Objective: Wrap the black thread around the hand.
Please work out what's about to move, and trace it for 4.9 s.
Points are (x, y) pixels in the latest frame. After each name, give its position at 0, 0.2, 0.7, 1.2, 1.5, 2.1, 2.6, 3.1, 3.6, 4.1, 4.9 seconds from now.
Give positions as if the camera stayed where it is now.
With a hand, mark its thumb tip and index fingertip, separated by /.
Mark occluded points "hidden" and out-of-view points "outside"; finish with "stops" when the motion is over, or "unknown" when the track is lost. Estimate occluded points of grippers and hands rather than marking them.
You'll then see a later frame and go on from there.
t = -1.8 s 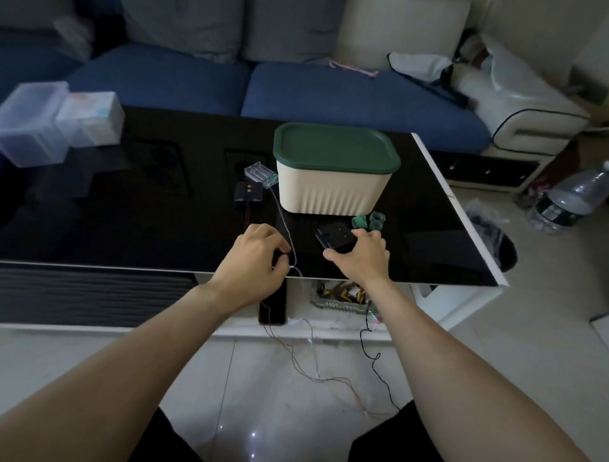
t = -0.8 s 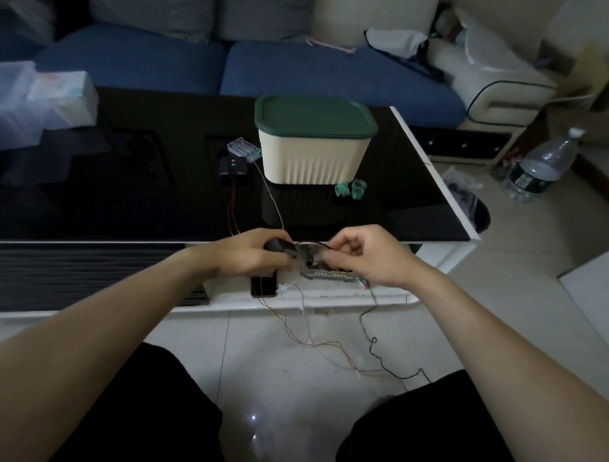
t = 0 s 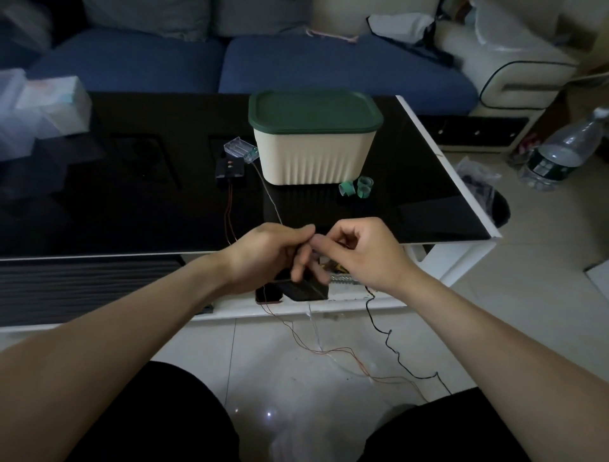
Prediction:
black string lights with battery box: (303, 288) (276, 299) (285, 300) (293, 278) (286, 307) (287, 309) (288, 301) (276, 276) (283, 305) (276, 326) (265, 285)
left hand: (313, 228)/(307, 267) (304, 231)/(319, 249) (307, 231)/(312, 250) (292, 207)/(309, 209) (311, 238)/(326, 270) (310, 249)/(305, 268) (302, 238)/(295, 255) (271, 208)/(293, 217) (309, 246)/(327, 272) (324, 284)/(328, 301) (265, 212)/(275, 220)
right hand: (312, 237)/(319, 251) (330, 245)/(346, 271) (350, 220)/(355, 242) (302, 275)/(317, 291) (290, 280)/(302, 292) (306, 257)/(302, 260) (307, 241)/(308, 247) (327, 251)/(338, 274) (286, 297)/(301, 307) (313, 279)/(325, 272) (337, 250)/(344, 273)

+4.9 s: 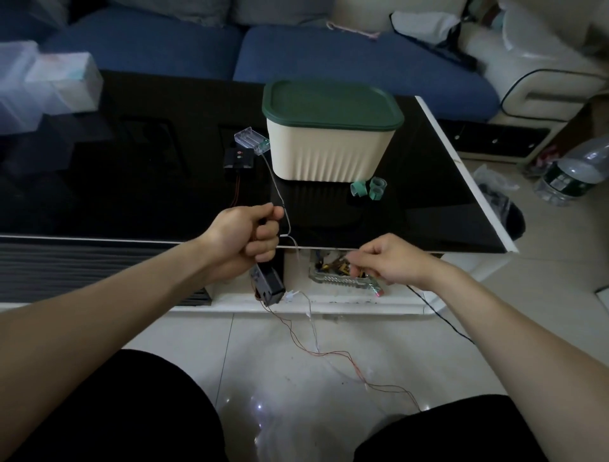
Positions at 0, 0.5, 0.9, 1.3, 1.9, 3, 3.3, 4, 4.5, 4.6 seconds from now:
black string lights with battery box: (267, 283) (271, 293) (279, 321) (277, 291) (285, 281) (284, 289) (289, 276) (281, 329) (291, 304) (292, 299)
left hand: (273, 207)/(283, 216) (308, 228)/(314, 243) (318, 242)/(330, 282) (293, 221)/(315, 235) (304, 213)/(318, 241) (293, 213)/(319, 225) (298, 203)/(317, 226) (329, 261)/(329, 295) (307, 239)/(327, 253) (311, 236)/(326, 250)
right hand: (345, 253)/(351, 277) (273, 308)/(280, 321) (311, 262)/(322, 270) (343, 248)/(348, 272) (278, 311)/(296, 319) (327, 263)/(338, 291) (293, 291)/(307, 312) (312, 285)/(332, 283) (335, 262)/(349, 285) (322, 264)/(338, 288)

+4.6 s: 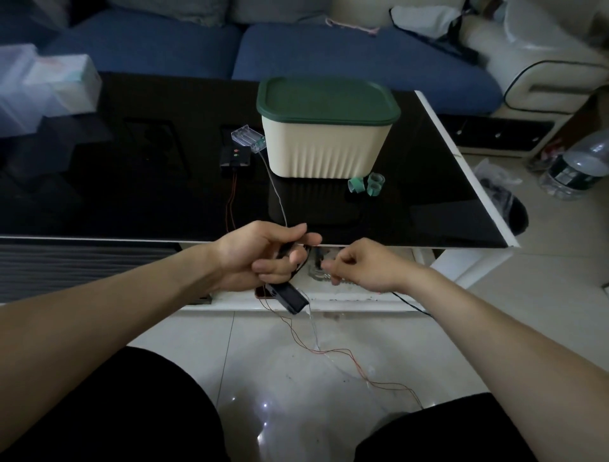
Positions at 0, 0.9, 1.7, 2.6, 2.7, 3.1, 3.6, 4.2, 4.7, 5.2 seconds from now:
black string lights with battery box: (287, 296) (270, 295) (266, 318) (289, 282) (303, 281) (291, 304) (270, 313) (291, 276) (285, 316) (278, 308)
left hand: (305, 233)/(320, 246) (293, 220)/(308, 237) (316, 241)/(329, 290) (303, 209)/(330, 228) (315, 221)/(336, 229) (327, 241)/(329, 279) (318, 260)/(325, 293) (312, 202)/(337, 229) (319, 224)/(336, 274) (312, 235)/(332, 267)
right hand: (318, 261)/(334, 285) (306, 306)/(294, 310) (309, 252)/(326, 257) (324, 277)/(338, 302) (320, 278)/(334, 304) (285, 275)/(299, 299) (333, 252)/(345, 260) (296, 265)/(309, 293) (288, 281)/(309, 284) (329, 235)/(341, 257)

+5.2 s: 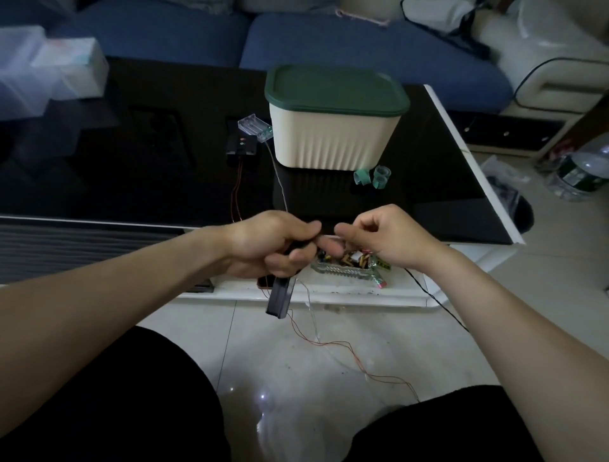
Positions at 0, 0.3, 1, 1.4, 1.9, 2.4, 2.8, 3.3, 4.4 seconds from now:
black string lights with battery box: (281, 295) (285, 260) (280, 288) (266, 297) (284, 280) (282, 261) (273, 276) (269, 297) (281, 270)
left hand: (317, 224)/(336, 256) (295, 184)/(312, 199) (308, 240)/(307, 257) (333, 234)/(320, 284) (312, 205)/(291, 224) (297, 194)/(311, 207) (316, 226)/(316, 243) (314, 226)/(305, 280) (299, 197)/(280, 215)
right hand: (333, 225)/(345, 247) (331, 230)/(340, 267) (293, 266)/(300, 282) (311, 254)/(329, 249) (351, 223)/(354, 242) (305, 265)/(317, 288) (278, 274)/(299, 292) (288, 262)/(300, 262) (352, 230)/(362, 255)

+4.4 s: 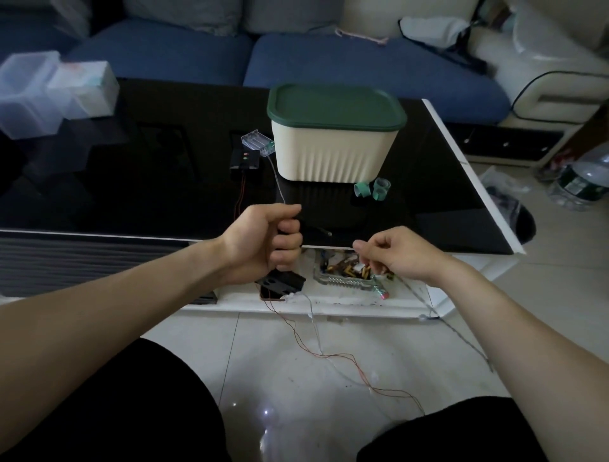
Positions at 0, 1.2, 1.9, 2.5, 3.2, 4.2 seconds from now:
black string lights with battery box: (283, 281) (275, 309) (284, 301) (280, 276) (273, 316) (292, 308)
left hand: (300, 209)/(281, 227) (318, 224)/(327, 277) (308, 224)/(296, 239) (302, 214)/(311, 218) (328, 254)/(322, 295) (319, 248)/(328, 268)
right hand: (352, 241)/(362, 265) (284, 286)/(296, 293) (340, 241)/(352, 263) (318, 272)/(308, 288) (303, 294)/(299, 305) (313, 237)/(321, 250)

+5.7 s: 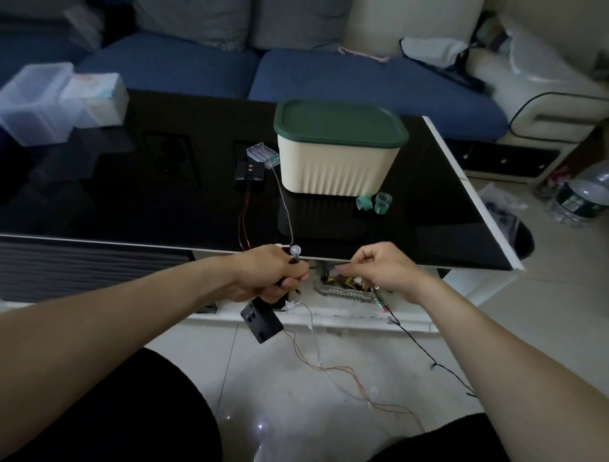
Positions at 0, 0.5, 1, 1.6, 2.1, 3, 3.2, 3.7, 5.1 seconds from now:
black string lights with battery box: (262, 319) (267, 283) (274, 313) (269, 323) (276, 315) (284, 270) (274, 288) (276, 319) (287, 330)
left hand: (307, 266)/(304, 278) (273, 213)/(276, 226) (323, 254)/(329, 279) (323, 246)/(304, 278) (328, 273)/(307, 287) (284, 223)/(298, 215) (294, 219)/(312, 223) (319, 277)/(315, 284) (328, 288)/(317, 307)
right hand: (334, 267)/(349, 274) (319, 268)/(327, 296) (300, 285)/(313, 306) (334, 264)/(341, 270) (316, 253)/(327, 272) (325, 251)/(329, 283) (305, 272)/(314, 301) (296, 292)/(307, 310) (323, 280)/(326, 295)

